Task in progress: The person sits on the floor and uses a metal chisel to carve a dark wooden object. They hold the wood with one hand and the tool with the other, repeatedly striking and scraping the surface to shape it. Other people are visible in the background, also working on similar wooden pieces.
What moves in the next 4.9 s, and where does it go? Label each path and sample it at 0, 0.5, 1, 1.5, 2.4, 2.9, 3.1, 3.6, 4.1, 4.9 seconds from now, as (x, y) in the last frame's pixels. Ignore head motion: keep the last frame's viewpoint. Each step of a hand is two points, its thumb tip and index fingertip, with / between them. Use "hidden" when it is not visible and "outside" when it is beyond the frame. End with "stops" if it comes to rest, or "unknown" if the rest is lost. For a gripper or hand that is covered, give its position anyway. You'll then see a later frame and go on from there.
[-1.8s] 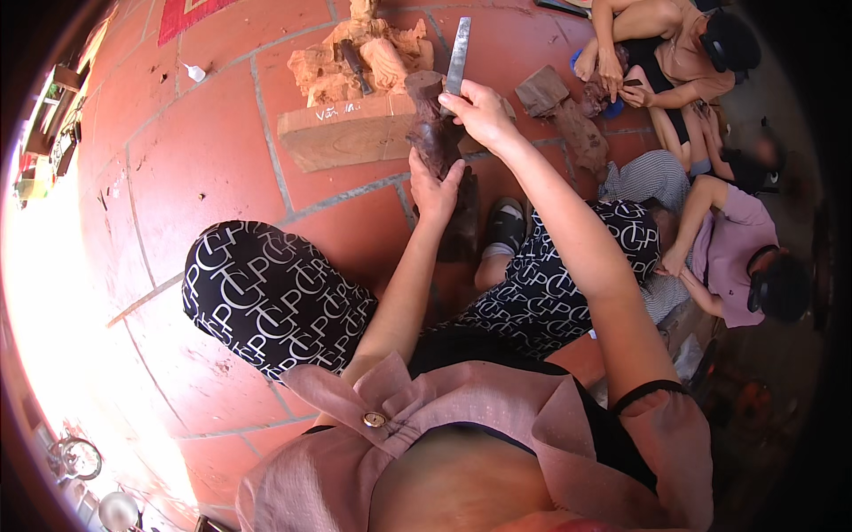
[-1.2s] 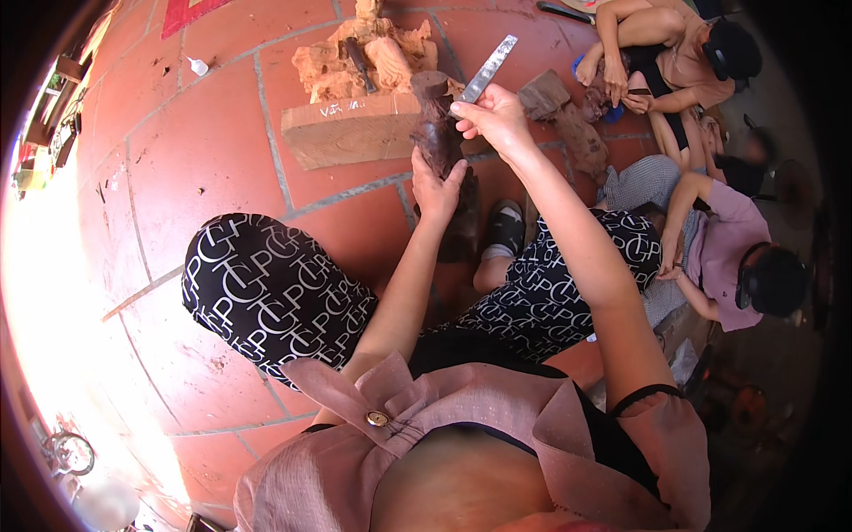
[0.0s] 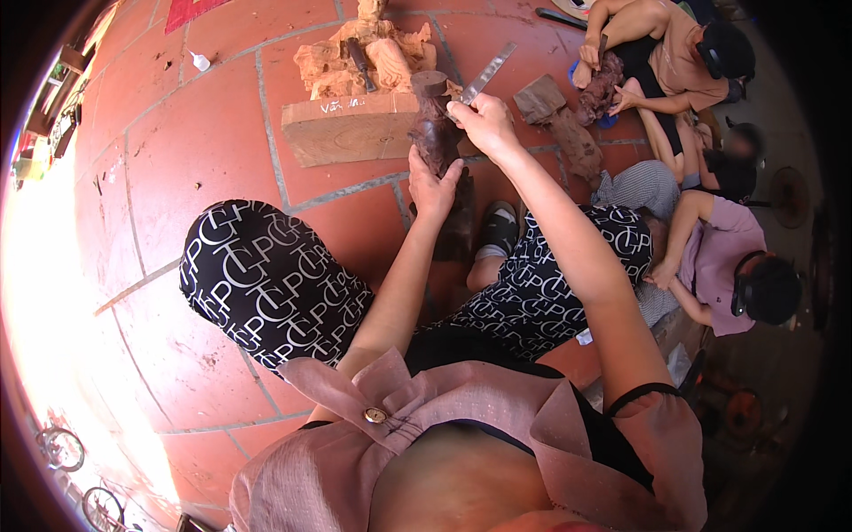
flat metal chisel: (485, 76) (486, 77) (487, 80) (488, 76) (452, 63) (524, 44) (532, 52) (543, 67) (519, 92) (514, 139)
dark wooden statue: (442, 160) (442, 159) (441, 159) (441, 158) (440, 158) (439, 154) (440, 160) (439, 153) (429, 154) (407, 151)
right hand: (450, 103)/(462, 115) (454, 103)/(458, 112) (451, 107)/(455, 112) (452, 101)/(453, 105) (439, 102)/(464, 108) (476, 64)/(478, 74) (496, 64)/(495, 64) (501, 78)/(507, 76) (495, 88)/(495, 93) (485, 133)/(495, 134)

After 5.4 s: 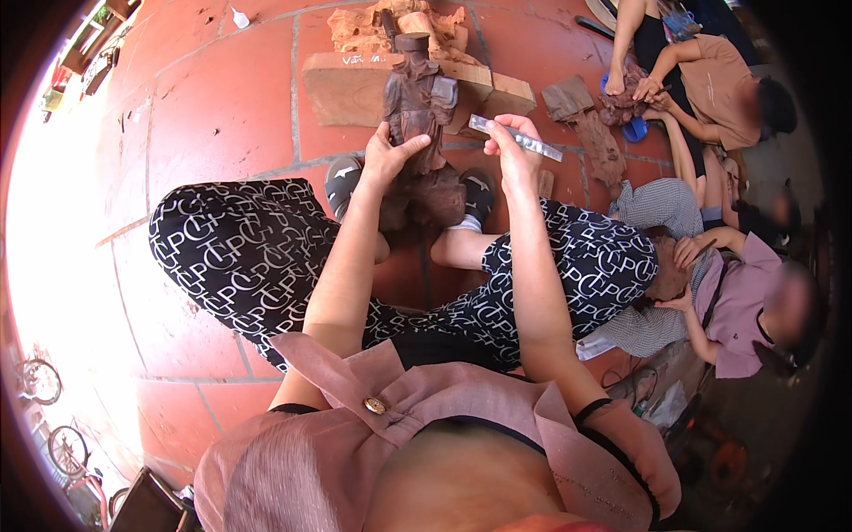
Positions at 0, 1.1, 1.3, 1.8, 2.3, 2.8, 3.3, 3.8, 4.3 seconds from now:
flat metal chisel: (515, 137) (462, 123) (478, 122) (469, 127) (472, 118) (477, 117) (469, 122) (458, 118) (490, 128)
left hand: (428, 133)/(407, 121) (448, 178)/(429, 120) (455, 175)/(443, 116) (453, 185)/(434, 122) (457, 188)/(437, 120) (458, 189)/(443, 123) (461, 187)/(438, 128) (453, 181)/(428, 125) (456, 192)/(451, 129)
right hand: (491, 122)/(498, 119) (438, 117)/(444, 119) (453, 115)/(454, 118) (445, 118)/(450, 121) (446, 111)/(460, 106) (450, 110)/(462, 106) (443, 116)/(454, 114) (436, 112)/(458, 104) (470, 113)/(470, 111)

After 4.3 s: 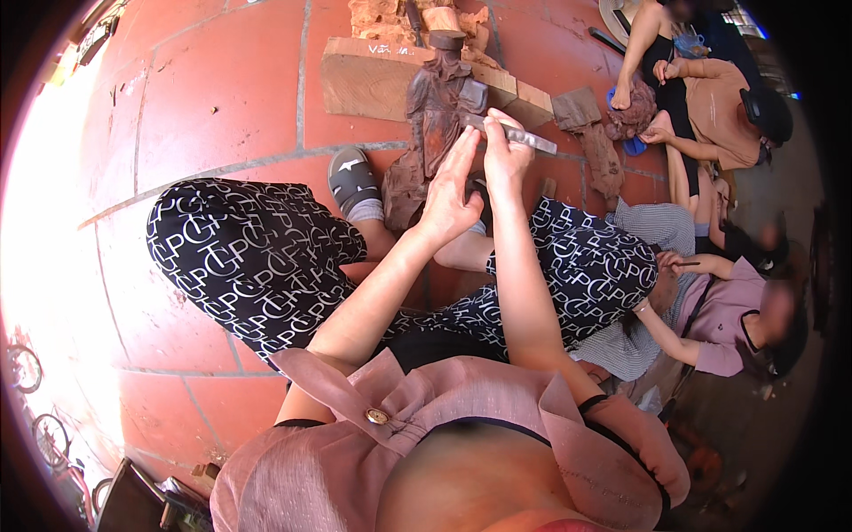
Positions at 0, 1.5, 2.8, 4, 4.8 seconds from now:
flat metal chisel: (510, 133) (487, 132) (495, 132) (484, 125) (481, 142)
right hand: (492, 116)/(491, 114) (463, 123)/(466, 126) (470, 120)/(470, 126) (461, 117)/(466, 123) (457, 133)/(462, 132)

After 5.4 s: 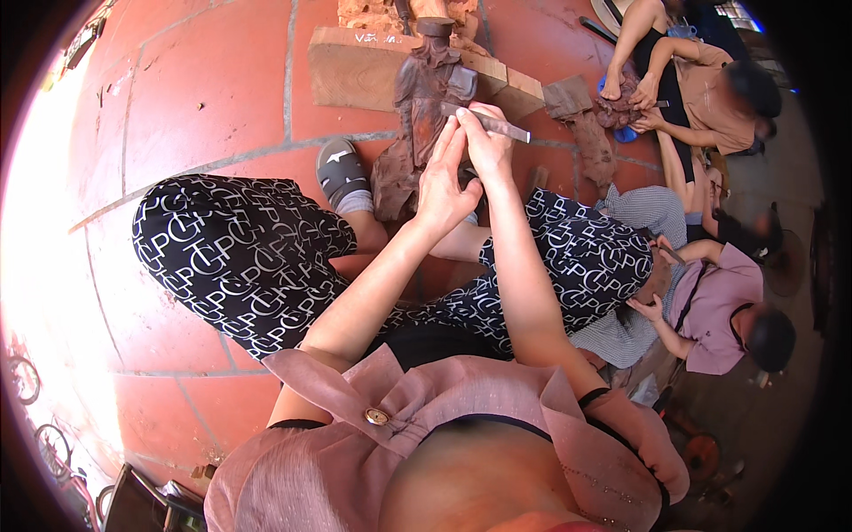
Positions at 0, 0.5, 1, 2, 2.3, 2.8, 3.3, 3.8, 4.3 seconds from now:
flat metal chisel: (487, 122) (477, 122) (489, 122) (462, 120) (461, 121) (512, 133) (489, 132) (459, 132) (469, 124)
left hand: (474, 179)/(463, 124) (469, 174)/(461, 121) (469, 175)/(465, 122) (458, 175)/(454, 125) (451, 170)/(448, 124) (469, 190)/(478, 167) (464, 181)/(466, 142) (450, 173)/(450, 126) (460, 177)/(450, 126)
right hand: (457, 114)/(460, 115) (455, 111)/(459, 116) (462, 109)/(462, 117) (444, 111)/(445, 120) (440, 111)/(440, 120) (482, 116)/(483, 119) (459, 120)/(462, 122) (435, 120)/(437, 118) (442, 115)/(444, 120)

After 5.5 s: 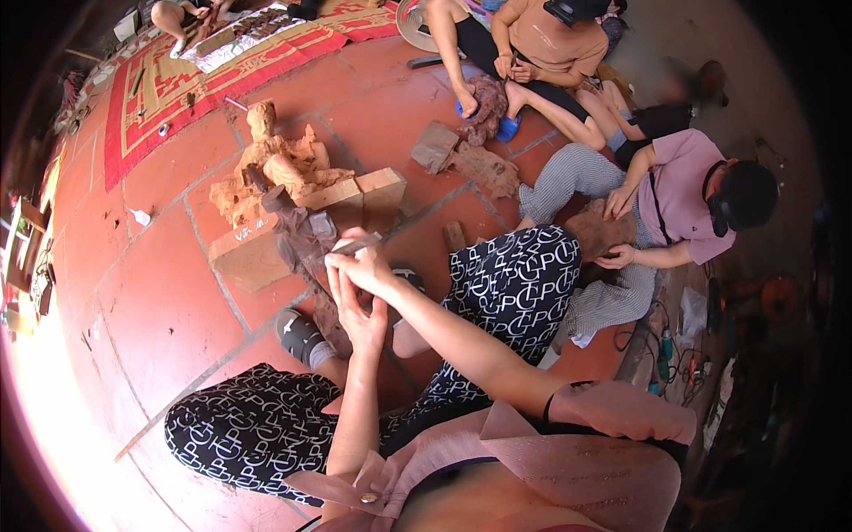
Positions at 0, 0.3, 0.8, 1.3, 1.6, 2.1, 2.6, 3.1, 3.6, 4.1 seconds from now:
flat metal chisel: (351, 246) (367, 233) (374, 237) (372, 229) (355, 243) (354, 243) (360, 236) (370, 246) (364, 248) (360, 242)
left hand: (380, 293)/(345, 259) (386, 294)/(358, 257) (390, 292)/(356, 256) (386, 289)/(359, 254) (379, 292)/(351, 259) (380, 292)/(355, 264) (382, 295)/(366, 266) stops

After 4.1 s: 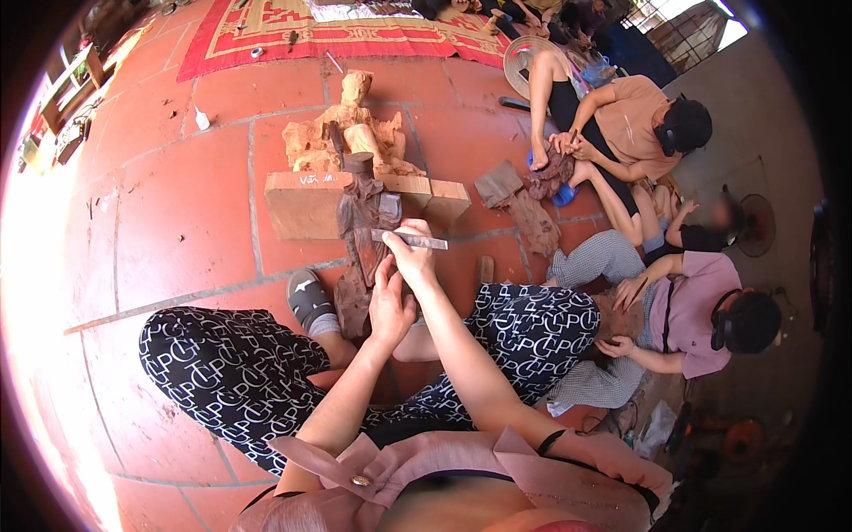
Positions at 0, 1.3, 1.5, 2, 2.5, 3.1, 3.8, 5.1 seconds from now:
flat metal chisel: (410, 239) (413, 239) (422, 236) (425, 230) (421, 231) (425, 236) (417, 246) (431, 249)
right hand: (388, 237)/(393, 240) (391, 234)/(395, 238) (393, 233)/(397, 237) (399, 227)/(402, 228) (398, 228)/(399, 231) (404, 230)/(405, 226) (395, 234)/(395, 238) (408, 239)/(408, 241)

